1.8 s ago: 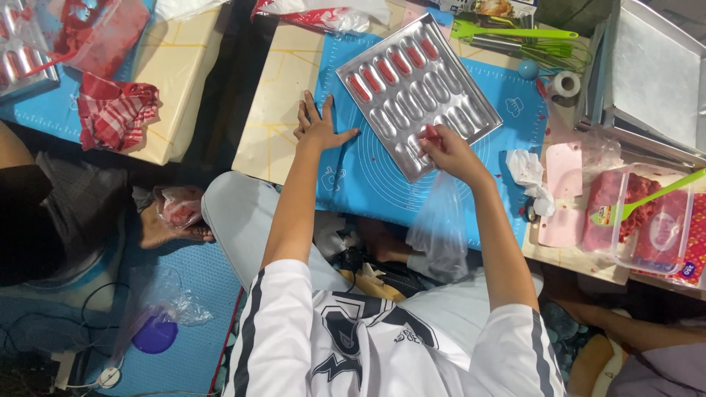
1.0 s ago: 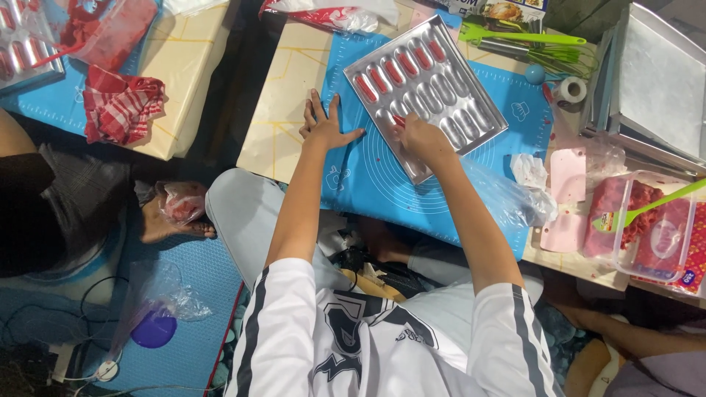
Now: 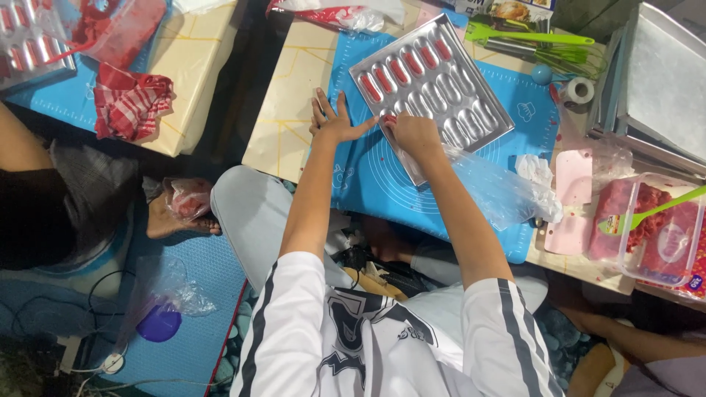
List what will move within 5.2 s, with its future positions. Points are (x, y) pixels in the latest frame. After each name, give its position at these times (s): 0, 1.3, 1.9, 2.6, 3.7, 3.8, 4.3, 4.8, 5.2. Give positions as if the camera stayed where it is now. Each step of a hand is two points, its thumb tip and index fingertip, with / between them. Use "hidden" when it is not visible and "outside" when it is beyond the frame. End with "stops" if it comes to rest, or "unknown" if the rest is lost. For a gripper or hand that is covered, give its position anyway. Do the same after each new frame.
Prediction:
clear piping bag with red batter: (469, 172) (470, 172) (473, 173) (473, 173) (480, 173) (480, 171) (488, 169) (461, 180) (454, 182)
right hand: (386, 122)/(405, 127) (389, 125)/(405, 128) (391, 127)/(406, 132) (394, 129)/(407, 135) (398, 133)/(410, 142) (398, 135)/(409, 143) (399, 135)/(411, 144) (420, 129)/(421, 136) (419, 121)/(427, 113)

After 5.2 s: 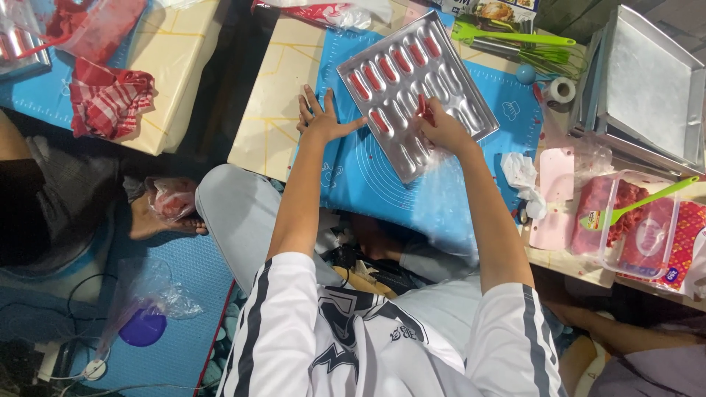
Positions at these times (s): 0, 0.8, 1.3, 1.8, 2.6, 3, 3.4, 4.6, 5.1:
clear piping bag with red batter: (443, 180) (442, 183) (449, 198) (436, 191) (428, 184) (423, 188) stops
right hand: (409, 120)/(416, 112) (424, 129)/(429, 131) (416, 133)/(423, 136) (425, 128)/(417, 144) (416, 132)/(422, 133) (417, 131)/(422, 132) (414, 137)/(416, 134) (423, 134)/(416, 138) (423, 134)/(416, 139)

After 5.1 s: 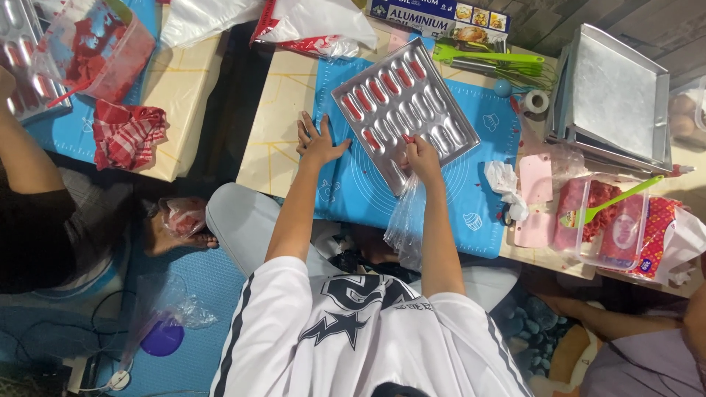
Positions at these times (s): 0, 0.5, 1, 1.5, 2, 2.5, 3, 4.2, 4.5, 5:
clear piping bag with red batter: (410, 198) (411, 198) (421, 193) (456, 188) (456, 184) (456, 183) (457, 182) stops
right hand: (409, 145)/(403, 150) (410, 143)/(403, 145) (405, 134)/(414, 143) (387, 132)/(400, 137) (382, 131)/(396, 135) (382, 131)/(395, 135) (381, 131)/(395, 136) (382, 136)/(393, 142) stops

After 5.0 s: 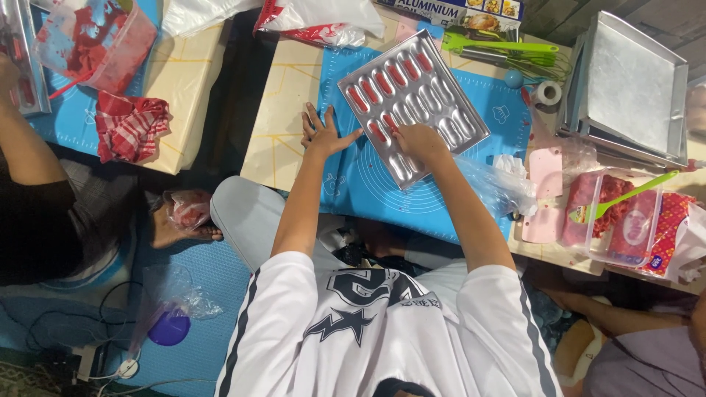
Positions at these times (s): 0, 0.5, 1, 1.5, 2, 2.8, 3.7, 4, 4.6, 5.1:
clear piping bag with red batter: (469, 173) (470, 173) (471, 171) (471, 171) (472, 169) (489, 183) (447, 220) (436, 212) (444, 221) (439, 230)
pink plastic dough scraper: (545, 172) (545, 172) (545, 172) (545, 172) (545, 172) (545, 172) (545, 172) (545, 172) (549, 164) (540, 157)
metal baking tray with oblong molds: (414, 108) (414, 108) (414, 108) (414, 108) (414, 108) (416, 112) (405, 96) stops
left hand: (362, 126)/(329, 104) (362, 127)/(329, 104) (361, 126)/(328, 104) (361, 127)/(328, 104) (362, 126)/(328, 103) (358, 123)/(326, 101) (340, 111)/(324, 98) (333, 106)/(323, 97) (391, 176)/(393, 153) (462, 208)/(474, 188)
right hand: (394, 132)/(403, 138) (396, 135)/(405, 142) (398, 136)/(406, 141) (399, 138)/(406, 142) (399, 138)/(405, 142) (412, 147)/(418, 150) (425, 160)/(425, 155) (432, 152)/(430, 148) (537, 184)/(570, 161) (556, 165)/(563, 155)

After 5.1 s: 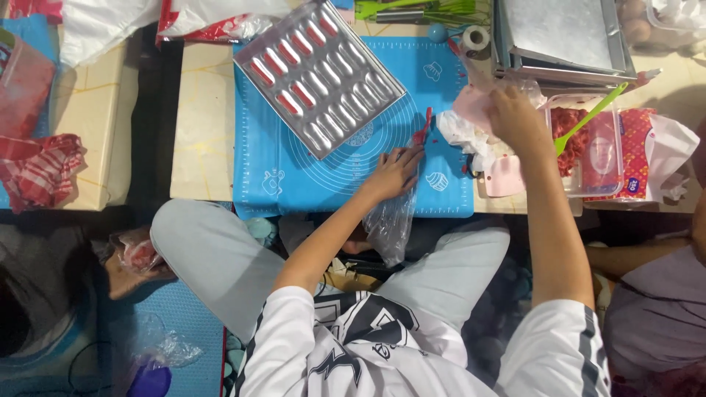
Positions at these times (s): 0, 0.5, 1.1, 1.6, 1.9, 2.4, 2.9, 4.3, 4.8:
clear piping bag with red batter: (397, 204) (399, 203) (400, 202) (401, 205) (385, 191) (388, 187) (391, 165) (390, 165) (356, 147)
pink plastic dough scraper: (473, 106) (413, 131) (411, 130) (407, 142) (402, 148) (395, 138) (392, 137) (382, 135) (433, 167)
left hand: (415, 177)/(422, 154) (419, 171)/(422, 155) (417, 171)/(414, 161) (414, 182)/(418, 167) (391, 178)/(393, 157) (390, 171)/(390, 160) (390, 170)/(395, 165) (380, 184)/(387, 177) (343, 151)/(355, 138)
right hand: (490, 109)/(494, 98) (431, 134)/(431, 131) (426, 138)/(428, 128) (417, 153)/(412, 143) (412, 141)/(408, 135) (403, 147)/(408, 140) (407, 143)/(408, 136) (405, 137)/(399, 130) (443, 188)/(445, 158)

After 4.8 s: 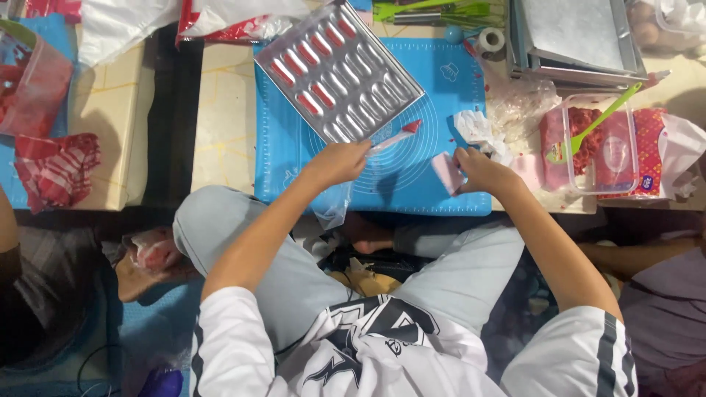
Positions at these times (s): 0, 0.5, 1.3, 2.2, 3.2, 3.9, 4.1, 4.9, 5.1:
clear piping bag with red batter: (370, 152) (391, 162) (404, 142) (430, 127) (430, 124) (431, 123) stops
pink plastic dough scraper: (447, 172) (408, 187) (408, 181) stops
left hand: (357, 156)/(369, 144) (385, 178)/(397, 162) (353, 167)/(361, 154) (347, 167)/(367, 153) (350, 170)/(361, 168) stops
right hand: (456, 194)/(458, 163) (429, 142)/(405, 148) (355, 81)/(372, 89) (340, 81)/(360, 88) (341, 82)/(361, 89) (341, 84)/(362, 93) (342, 85)/(362, 95) (348, 91)/(365, 99) (348, 92)/(365, 99)

